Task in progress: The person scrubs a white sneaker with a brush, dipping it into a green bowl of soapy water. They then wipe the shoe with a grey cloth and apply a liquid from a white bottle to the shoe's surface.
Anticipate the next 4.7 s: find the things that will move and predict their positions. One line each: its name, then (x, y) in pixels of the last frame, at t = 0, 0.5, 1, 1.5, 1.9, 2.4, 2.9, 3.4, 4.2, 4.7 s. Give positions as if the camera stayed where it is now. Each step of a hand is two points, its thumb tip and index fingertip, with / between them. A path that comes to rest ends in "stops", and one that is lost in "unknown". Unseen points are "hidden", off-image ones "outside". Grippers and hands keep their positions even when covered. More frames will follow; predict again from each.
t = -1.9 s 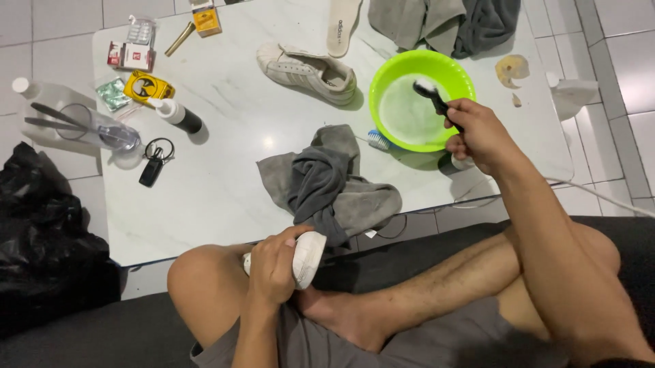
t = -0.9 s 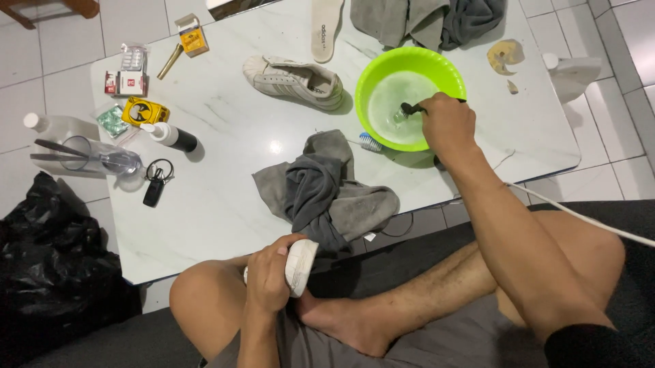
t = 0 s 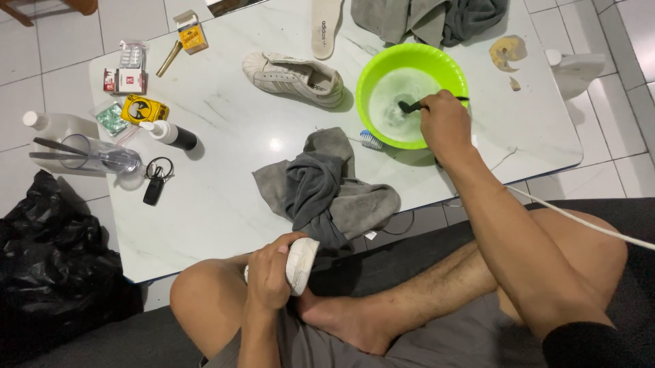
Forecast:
black scrubbing brush: (419, 105) (419, 107) (419, 105) (418, 93) (436, 58) (405, 100) (405, 105) (409, 79) (401, 112) (356, 149)
right hand: (426, 110)/(421, 105) (427, 112)/(420, 105) (427, 110)/(420, 103) (435, 91)/(430, 92) (451, 68)/(454, 55) (421, 102)/(416, 100) (420, 111)/(412, 103) (453, 93)/(441, 88) (434, 107)/(435, 100) (390, 153)/(394, 145)

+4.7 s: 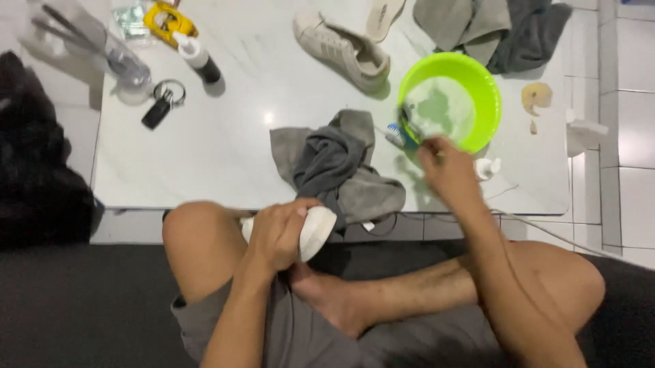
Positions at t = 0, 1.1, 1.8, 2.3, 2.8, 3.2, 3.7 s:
white sneaker with stripes: (305, 230) (299, 237) (247, 233) (289, 250) (284, 265) (286, 259) (283, 259)
black scrubbing brush: (414, 131) (404, 168) stops
dark grey cloth: (327, 166) (339, 178) (300, 217) (363, 216) (297, 224) (315, 218) (317, 199)
left hand: (301, 209)/(322, 205) (299, 216)/(320, 212) (297, 216)/(287, 234) (274, 231)/(304, 223) (278, 244)/(279, 258) (267, 258)/(303, 233) (273, 259)/(303, 234)
right hand: (422, 149)/(426, 144) (371, 177)/(360, 156) (335, 298)/(301, 267) (446, 185)/(425, 191) (331, 275)/(308, 258) (343, 226)/(327, 223) (372, 296)/(333, 278)

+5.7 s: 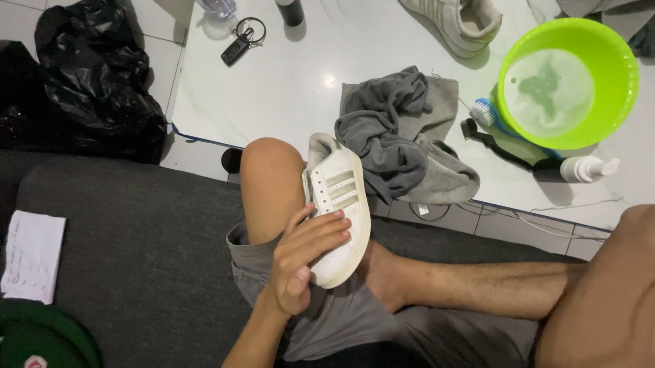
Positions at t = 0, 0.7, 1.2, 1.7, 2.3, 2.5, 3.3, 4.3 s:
white sneaker with stripes: (337, 208) (336, 211) (337, 210) (334, 211) (360, 220) (365, 217) (396, 193) (378, 189)
black bottle with white pump: (573, 170) (573, 170) (576, 167) (625, 164) (539, 198) (522, 206) (466, 209) (445, 203)
left hand: (302, 266)/(349, 239) (300, 273)/(345, 241) (343, 292)/(348, 227) (303, 258)/(355, 223) (331, 255)/(385, 191) (343, 251)/(388, 191) (430, 197)/(426, 151) (412, 171)/(400, 148)

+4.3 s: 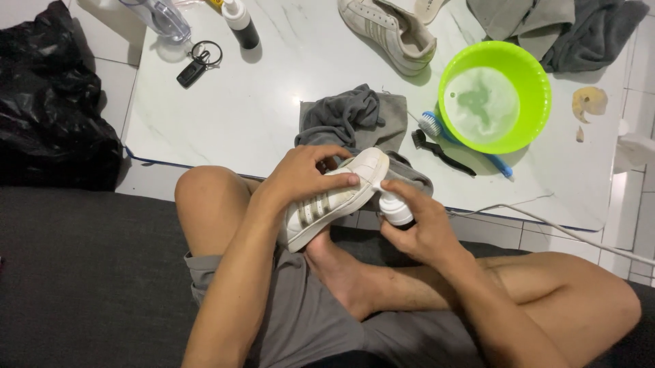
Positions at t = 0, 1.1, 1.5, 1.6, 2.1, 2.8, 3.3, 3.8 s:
white sneaker with stripes: (335, 199) (334, 199) (334, 201) (335, 199) (360, 191) (344, 189) stops
black scrubbing brush: (442, 154) (442, 154) (442, 154) (442, 154) (442, 154) (442, 154) (429, 153) (452, 112)
black bottle with white pump: (395, 208) (400, 199) (478, 164) (528, 158) (563, 178) (551, 174) stops
left hand: (363, 180)/(353, 160) (362, 181)/(353, 159) (357, 184)/(353, 160) (358, 184)/(354, 157) (361, 187)/(350, 177) (353, 182)/(335, 172) (339, 172)/(327, 186) (341, 171)/(324, 186)
right hand: (380, 220)/(381, 182) (383, 209)/(389, 174) (465, 162)/(522, 134) (531, 151)/(596, 145) (552, 168)/(589, 182) (476, 155)/(486, 148) (435, 162)/(442, 153) (463, 131)/(468, 112)

